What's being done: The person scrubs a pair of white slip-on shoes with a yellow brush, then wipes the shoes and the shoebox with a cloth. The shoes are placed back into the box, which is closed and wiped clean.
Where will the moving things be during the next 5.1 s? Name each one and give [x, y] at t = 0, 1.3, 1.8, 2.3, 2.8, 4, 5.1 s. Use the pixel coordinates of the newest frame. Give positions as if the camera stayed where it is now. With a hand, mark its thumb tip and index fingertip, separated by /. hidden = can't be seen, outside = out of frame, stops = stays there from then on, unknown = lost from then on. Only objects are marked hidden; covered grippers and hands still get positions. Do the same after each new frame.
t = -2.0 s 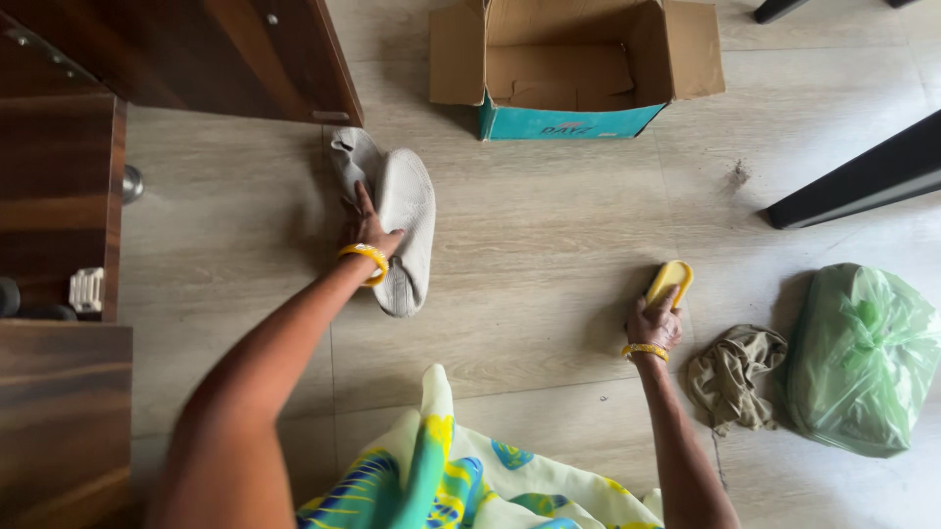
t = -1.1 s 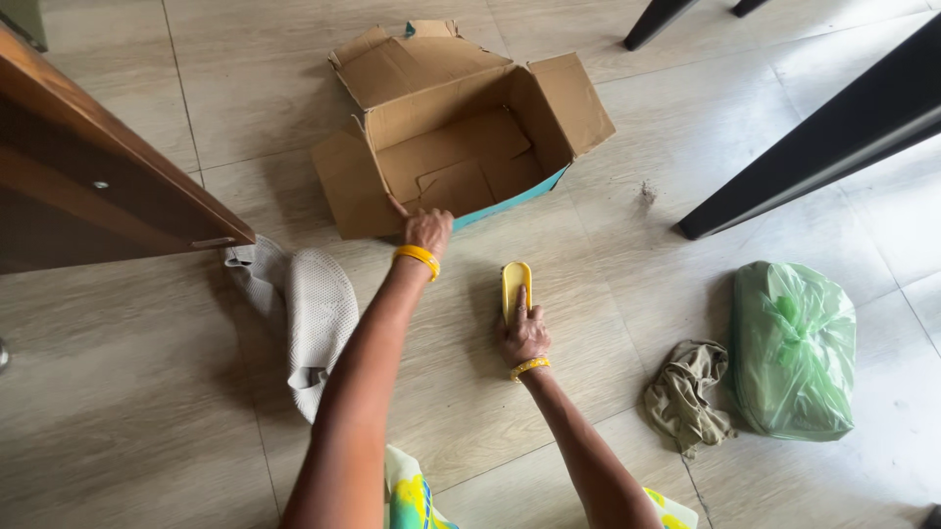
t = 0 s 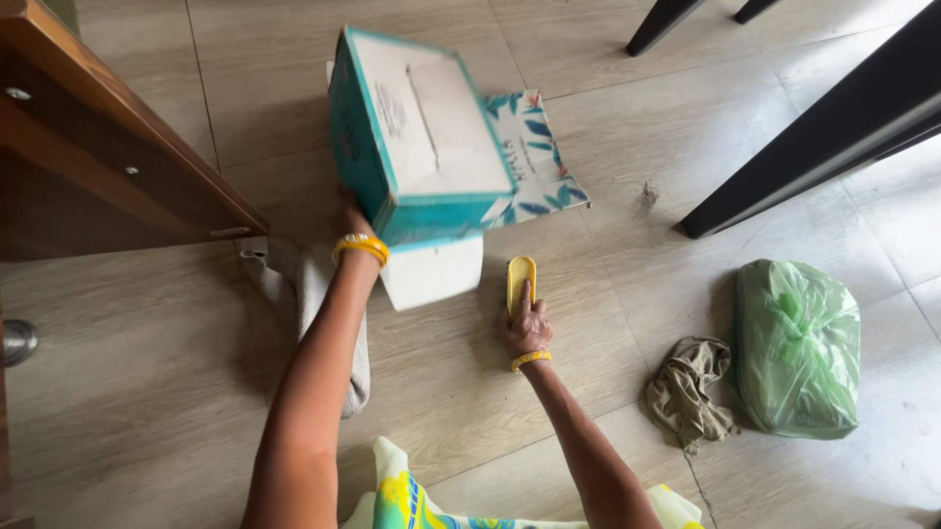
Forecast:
teal leaf-print cardboard shoebox: [423, 140] [520, 230] [537, 238] [526, 248] [541, 266] [509, 254] [520, 260]
yellow scrub brush: [520, 288] [615, 333] [610, 350] stops
khaki cloth: [691, 391] [691, 391] [732, 308] [499, 307] [503, 320] [472, 296] [462, 262]
left hand: [353, 184]/[365, 198] [470, 299]/[482, 291] [467, 283]/[455, 227] [449, 246]/[419, 226] [449, 251]/[417, 208] [410, 223]/[389, 218] [415, 240]/[392, 184]
right hand: [505, 313]/[531, 281] [607, 323]/[629, 310] [737, 314]/[736, 315] [476, 325]/[483, 314] [502, 306]/[505, 291] [478, 323]/[471, 316] [456, 297]/[460, 279]

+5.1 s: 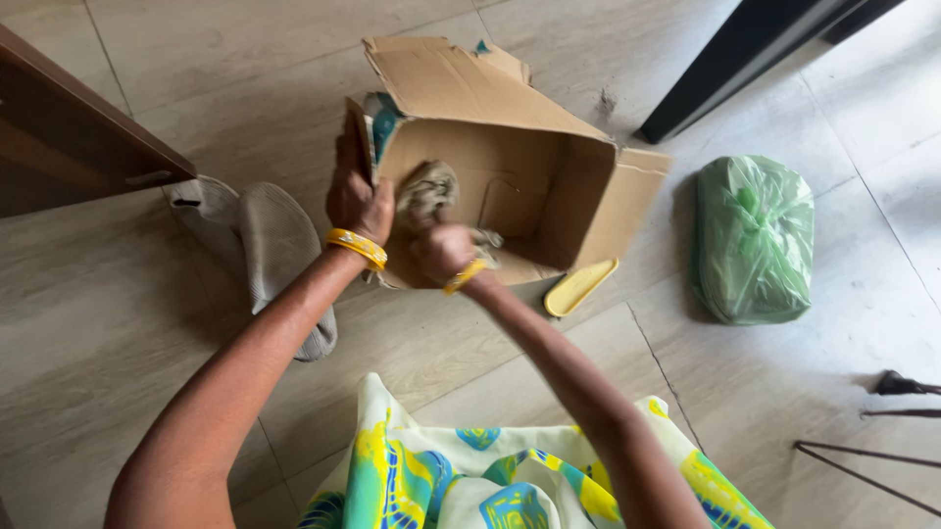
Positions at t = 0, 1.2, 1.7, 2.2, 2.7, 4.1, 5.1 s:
teal leaf-print cardboard shoebox: [493, 194] [514, 183] [464, 178] [496, 171] [518, 174] [511, 199] [457, 199]
khaki cloth: [434, 203] [436, 220] [544, 220] [645, 280] stops
left hand: [378, 181]/[345, 119] [399, 170]/[361, 104] [352, 160]/[300, 125] [393, 163]/[346, 105] [437, 247]/[403, 176] [396, 247]/[360, 236] [366, 160]/[313, 126]
right hand: [433, 241]/[435, 221] [449, 242]/[448, 215] [546, 244]/[534, 234] [600, 222]/[612, 211] [586, 165]/[577, 159] [454, 216]/[464, 207] [604, 154]/[618, 154]

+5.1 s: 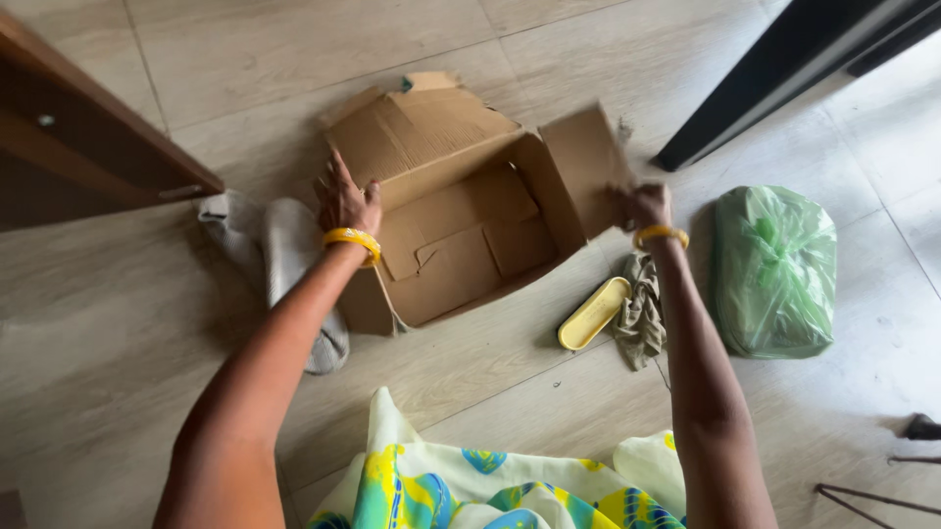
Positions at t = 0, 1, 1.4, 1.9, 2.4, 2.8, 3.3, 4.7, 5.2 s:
teal leaf-print cardboard shoebox: [468, 228] [497, 235] [497, 235] [497, 235] [497, 235] [497, 235] [497, 235] [500, 232] [494, 245]
white slip-on shoe: [300, 272] [284, 274] [294, 300] [484, 240] [505, 261] [509, 263] [513, 256] [509, 267] [509, 267]
white slip-on shoe: [238, 235] [233, 246] [249, 255] [284, 273] [318, 227] [488, 194] [497, 212] [479, 223] [479, 223]
left hand: [381, 187]/[333, 152] [253, 262]/[230, 252] [267, 265]/[246, 273] [278, 274]/[260, 268] [303, 229]/[284, 216] [472, 187]/[470, 168] [471, 219]/[479, 200] [385, 255]/[362, 249] [354, 278]/[347, 286]
right hand: [615, 193]/[629, 194] [270, 344]/[267, 300] [319, 296]/[305, 273] [505, 244]/[505, 214] [456, 278]/[457, 270] [468, 279]/[467, 269] [467, 275]/[467, 257] [661, 232]/[660, 236] [629, 228]/[636, 218]

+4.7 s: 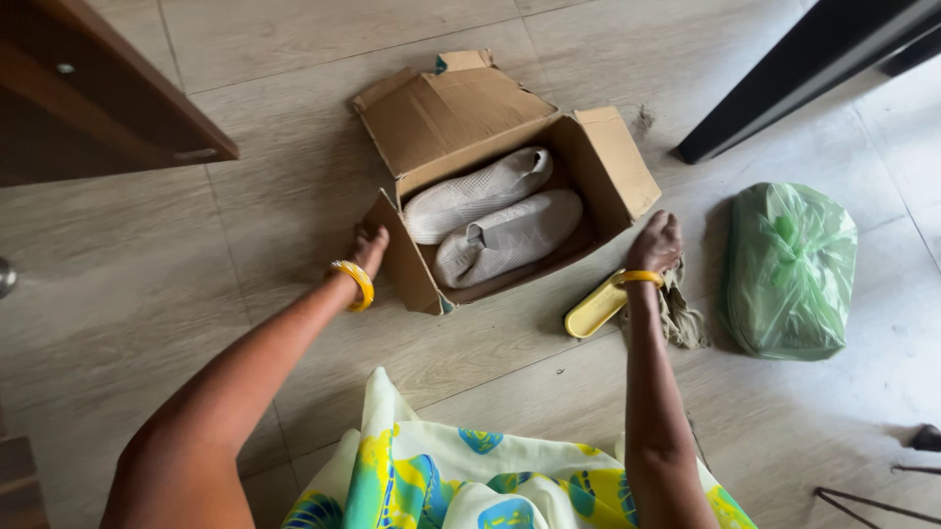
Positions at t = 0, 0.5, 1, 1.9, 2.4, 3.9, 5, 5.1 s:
khaki cloth: [678, 309] [678, 309] [678, 309] [678, 309] [678, 309] [446, 219] [437, 205] [414, 204]
left hand: [384, 224]/[362, 217] [351, 247]/[344, 254] [471, 276]/[464, 240] [418, 173]/[398, 152] [414, 210]/[442, 184] [448, 267]/[408, 208] [429, 253]/[395, 209] [427, 254]/[396, 210]
right hand: [668, 211]/[666, 215] [634, 204]/[642, 194] [592, 222]/[616, 205] [587, 222]/[614, 204] [618, 232]/[621, 223] [434, 251]/[436, 221] [448, 231]/[428, 195] [416, 225]/[402, 192]

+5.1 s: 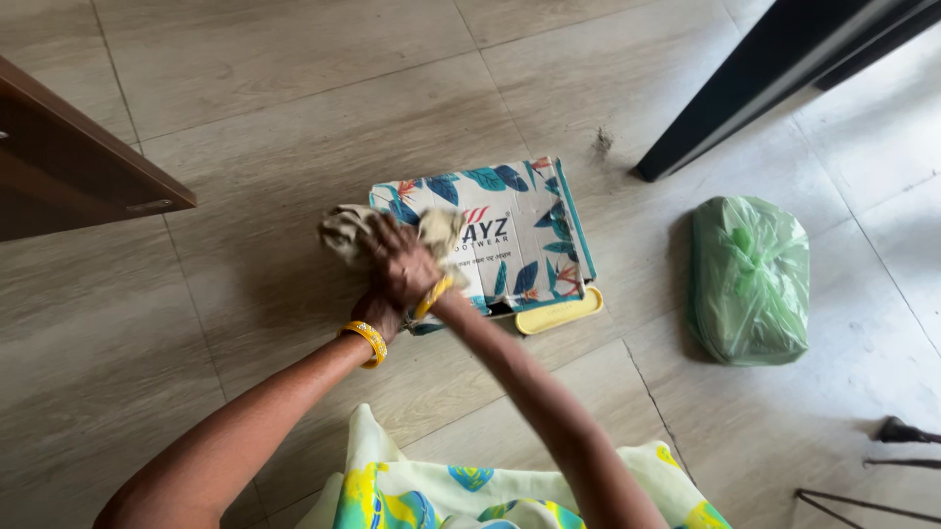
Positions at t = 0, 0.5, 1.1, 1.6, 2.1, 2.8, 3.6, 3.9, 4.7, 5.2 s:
teal leaf-print cardboard shoebox: [482, 238] [491, 254] [488, 246] [479, 239] [450, 219] [442, 212] [450, 217] [456, 232] [427, 258] [407, 259]
khaki cloth: [394, 240] [493, 236] [618, 242] [557, 195] [526, 272] [521, 263] [522, 305] [545, 205] [543, 296] [525, 215]
left hand: [411, 288]/[377, 246] [413, 281]/[386, 238] [404, 254]/[378, 214] [461, 301]/[419, 288] [405, 231]/[368, 176] [386, 222]/[365, 157] [391, 229]/[374, 164] [391, 234]/[385, 168] [431, 252]/[409, 180] [423, 259]/[414, 190]
right hand: [397, 259]/[381, 229] [486, 269]/[474, 236] [625, 255]/[631, 251] [542, 189]/[556, 191] [511, 281]/[525, 271] [520, 253]/[508, 267] [502, 285]/[502, 281] [518, 201]/[517, 198] [521, 291]/[526, 287] [502, 237]/[500, 240]

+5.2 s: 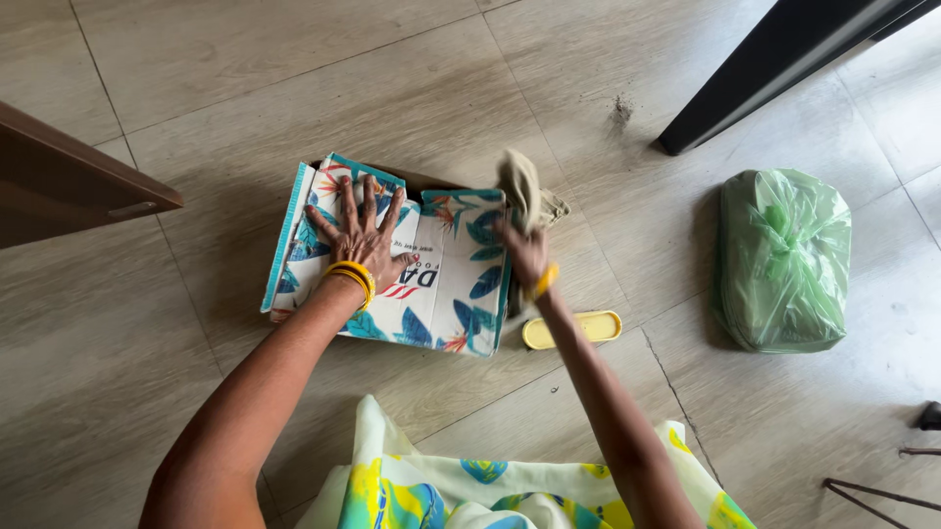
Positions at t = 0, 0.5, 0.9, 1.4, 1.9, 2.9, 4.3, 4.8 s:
teal leaf-print cardboard shoebox: [397, 262] [392, 258] [390, 258] [400, 283] [406, 270] [416, 281] [476, 219] [446, 200]
yellow scrub brush: [572, 329] [572, 329] [572, 329] [572, 329] [572, 329] [572, 329] [572, 329] [545, 311]
khaki cloth: [523, 206] [504, 163] [508, 238] [495, 249] [522, 333] [428, 161] [569, 221] [567, 226]
left hand: [414, 260]/[401, 187] [418, 262]/[403, 194] [394, 323]/[366, 265] [367, 280]/[296, 232] [370, 265]/[297, 215] [390, 263]/[327, 197] [426, 266]/[393, 236] [404, 311]/[392, 286]
right hand: [499, 232]/[498, 232] [486, 205]/[490, 175] [491, 244]/[501, 232] [487, 217]/[474, 220] [511, 299]/[500, 275] [362, 172]/[385, 170] [549, 227]/[557, 213] [560, 324]/[560, 297]

